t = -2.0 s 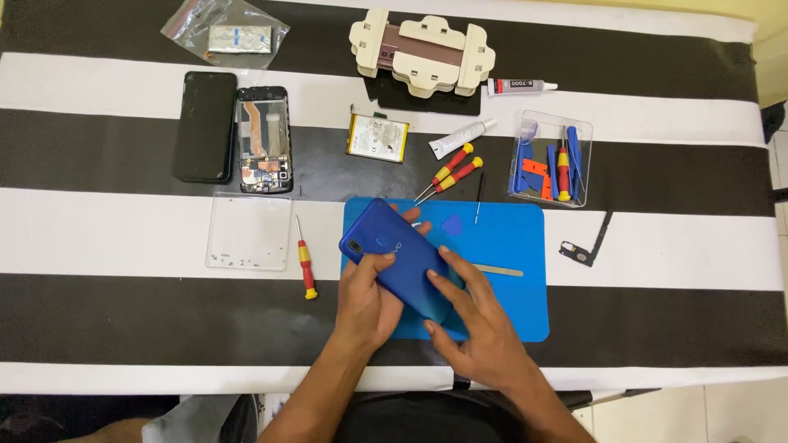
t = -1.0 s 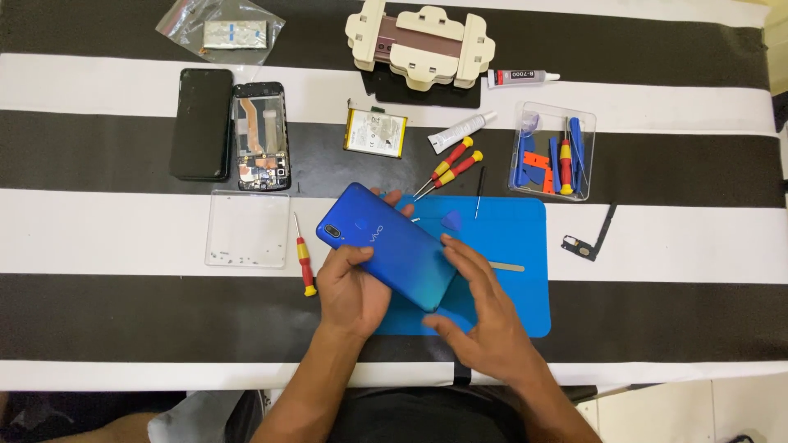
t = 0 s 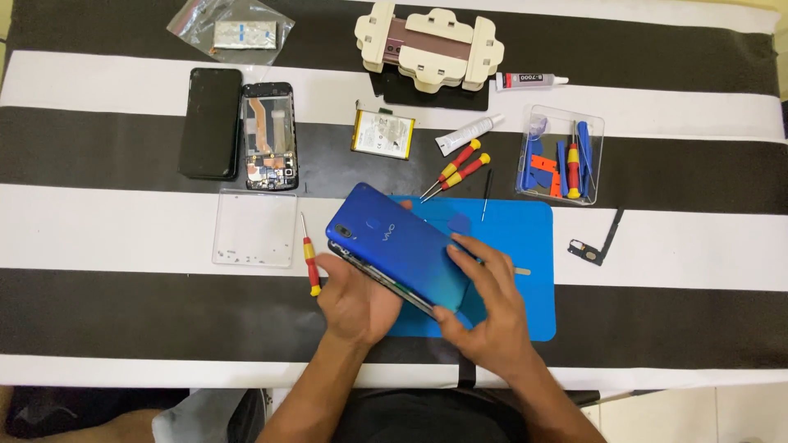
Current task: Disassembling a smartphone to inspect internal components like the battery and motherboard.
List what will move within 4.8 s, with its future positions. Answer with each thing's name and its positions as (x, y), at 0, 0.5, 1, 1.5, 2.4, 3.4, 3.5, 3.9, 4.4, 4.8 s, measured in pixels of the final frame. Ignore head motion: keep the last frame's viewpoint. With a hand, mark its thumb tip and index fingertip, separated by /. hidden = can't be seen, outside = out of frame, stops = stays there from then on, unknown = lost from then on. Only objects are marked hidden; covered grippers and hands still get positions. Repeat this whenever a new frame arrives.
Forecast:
blue Vivo smartphone: (392, 261) (397, 269) (399, 280) (406, 297) (404, 311) (413, 326) stops
blue phone back cover: (398, 247) (415, 235) (426, 241) (425, 242) (430, 254) (435, 261) stops
left hand: (322, 256)/(384, 202) (351, 238)/(387, 208) (410, 263)/(394, 233) (408, 281)/(402, 250) (409, 300)/(395, 255) (428, 325)/(404, 273) stops
right hand: (433, 310)/(451, 251) (470, 279)/(446, 253) (462, 265)/(456, 239) (452, 238)/(446, 219) (450, 234)/(444, 227) stops

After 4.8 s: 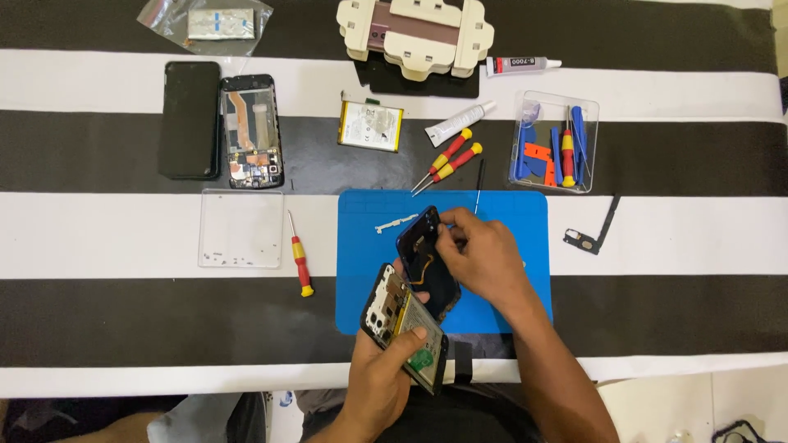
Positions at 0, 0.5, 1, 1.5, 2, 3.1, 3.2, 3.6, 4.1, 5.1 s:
blue Vivo smartphone: (404, 329) (404, 331) (401, 327) (360, 299) (363, 284) (369, 280) (370, 281) (373, 279) (375, 276) (411, 257)
blue phone back cover: (427, 262) (427, 263) (428, 262) (404, 257) (400, 259) (393, 248) (400, 247) (403, 253) (405, 249) (412, 251)
left hand: (419, 324)/(392, 270) (419, 324)/(395, 272) (418, 322)/(394, 267) (367, 283)/(358, 238) (372, 267)/(367, 229) (377, 262)/(370, 231) (378, 260)/(375, 229) (360, 244)/(383, 220) (336, 248)/(363, 224) (328, 252)/(391, 210)
right hand: (440, 231)/(438, 224) (441, 233)/(436, 226) (440, 233)/(441, 229) (431, 251)/(427, 228) (418, 262)/(415, 242) (409, 268)/(409, 252) (423, 256)/(421, 241) (406, 283)/(401, 251) (405, 279)/(409, 240) (413, 287)/(418, 243)

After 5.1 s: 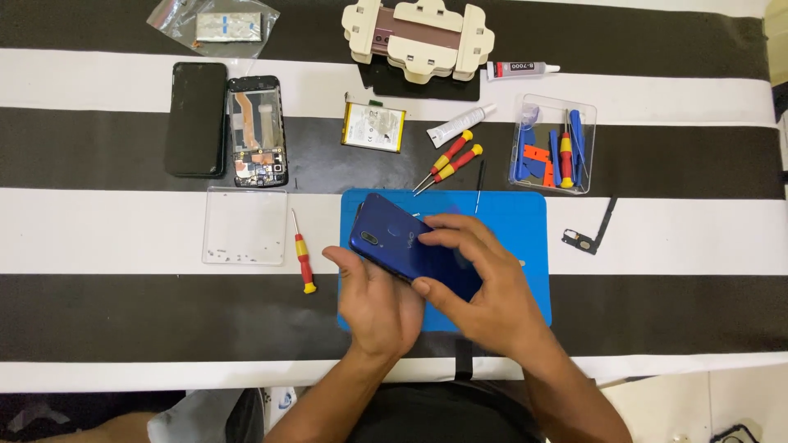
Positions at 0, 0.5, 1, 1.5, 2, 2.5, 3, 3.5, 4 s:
blue Vivo smartphone: (414, 253) (410, 255) (413, 256) (404, 259) (396, 264) (409, 251) (386, 264) (373, 278) (386, 268)
blue phone back cover: (415, 247) (411, 251) (414, 253) (404, 259) (396, 264) (410, 250) hidden hidden hidden
left hand: (332, 249)/(393, 209) (323, 253)/(387, 206) (333, 252)/(397, 205) (395, 246)/(383, 214) (389, 249)/(374, 220) (386, 234)/(370, 210) (369, 258)/(339, 230) (332, 251)/(331, 234) (352, 249)/(340, 232)
right hand: (415, 283)/(421, 240) (410, 288)/(415, 246) (411, 296)/(418, 249) (426, 308)/(419, 262) (428, 318)/(413, 265) (444, 282)/(426, 247) (433, 297)/(410, 275) (412, 305)/(429, 329) (423, 293)/(410, 269)

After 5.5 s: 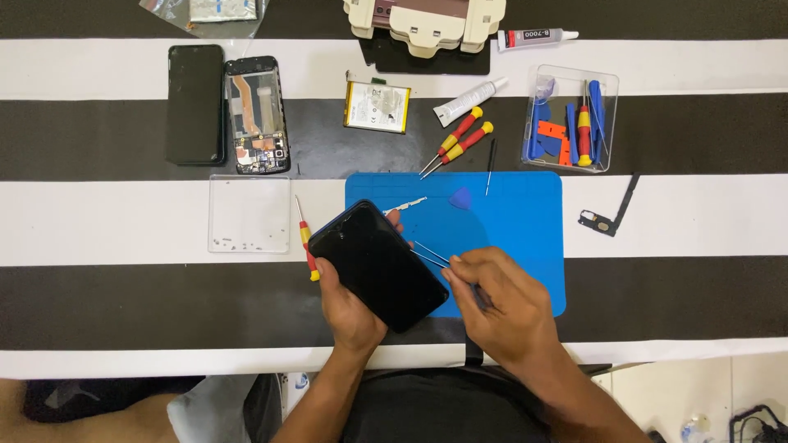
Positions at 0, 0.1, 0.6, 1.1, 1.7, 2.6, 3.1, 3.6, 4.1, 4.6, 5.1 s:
blue Vivo smartphone: (378, 266) (377, 267) (375, 273) (372, 277) (377, 272) (383, 248) (380, 244) (386, 241) (393, 228) (392, 238) (407, 240)
metal tweezers: (440, 261) (439, 262) (431, 263) (427, 262) (475, 285) (512, 208) stops
left hand: (319, 260)/(371, 211) (318, 263)/(370, 214) (320, 272)/(364, 219) (316, 278)/(357, 224) (353, 264)/(337, 227) (378, 219)/(377, 199) (375, 217)/(371, 199) (378, 219)/(374, 196) (359, 214)/(375, 195) (322, 202)/(348, 197) (368, 182)/(386, 199)
right hand: (446, 276)/(450, 267) (447, 276)/(450, 268) (435, 273)/(443, 276) (430, 273)/(440, 275) (451, 269)/(459, 267) (417, 296)/(416, 272) (409, 299)/(409, 270) (417, 289)/(412, 270) (429, 281)/(440, 251) (429, 285)/(434, 258) (401, 203)/(403, 192)

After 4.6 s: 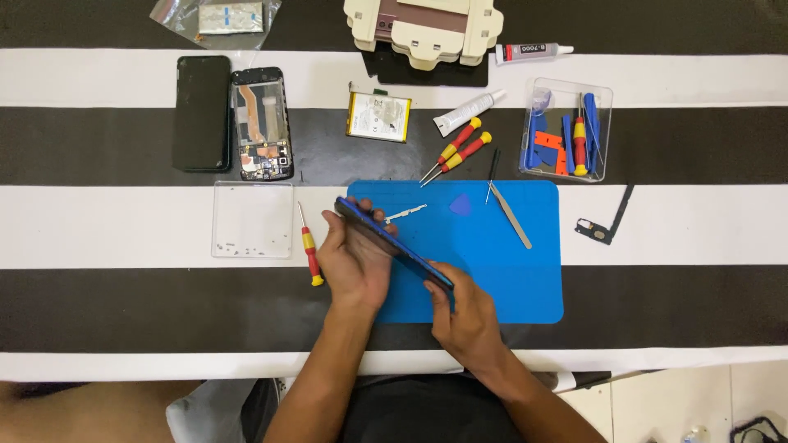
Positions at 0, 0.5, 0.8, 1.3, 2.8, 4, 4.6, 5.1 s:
blue Vivo smartphone: (394, 244) (409, 246) (419, 241) (422, 240) (404, 188) (405, 204) (413, 222) (415, 223)
blue phone back cover: (395, 240) hidden hidden hidden hidden hidden (413, 221) (415, 223)
left hand: (326, 208)/(352, 203) (371, 190)/(389, 206) (385, 181)/(389, 202) (392, 187)/(401, 201) (370, 199)/(384, 187) (387, 194)/(386, 178) (396, 224)/(396, 207) (401, 220)/(402, 216)
right hand: (431, 291)/(435, 264) (404, 210)/(405, 199) (418, 193)/(409, 189) (429, 183)/(415, 180) (437, 216)/(425, 207) (418, 228)/(405, 208) (434, 218)/(428, 212) (429, 217)/(424, 214)

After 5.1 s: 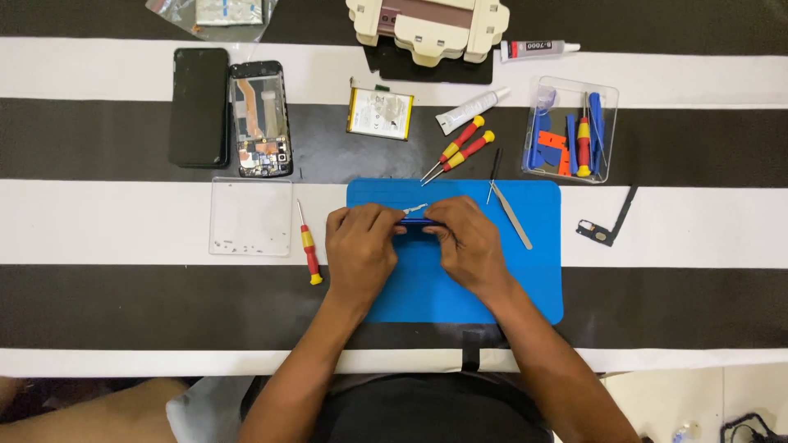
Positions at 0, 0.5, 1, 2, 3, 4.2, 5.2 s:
blue Vivo smartphone: (415, 223) (403, 224) (406, 239) (412, 240) (349, 215) (353, 215) (364, 210)
blue phone back cover: (415, 223) (403, 224) (406, 239) (416, 239) (349, 215) (353, 215) (364, 210)
thin black screwdriver: (494, 175) (494, 175) (494, 175) (494, 175) (494, 175) (491, 190) (486, 184)
left hand: (401, 220)/(402, 215) (389, 226)/(358, 182) (362, 276)/(347, 188) (449, 275)/(388, 190) (301, 193)/(368, 171) (300, 186)/(388, 184) (325, 182)/(390, 177)
right hand: (429, 217)/(424, 215) (431, 225)/(418, 214) (465, 234)/(445, 233) (411, 270)/(407, 216) (483, 206)/(476, 196) (496, 179)/(489, 182) (492, 181)/(492, 179)

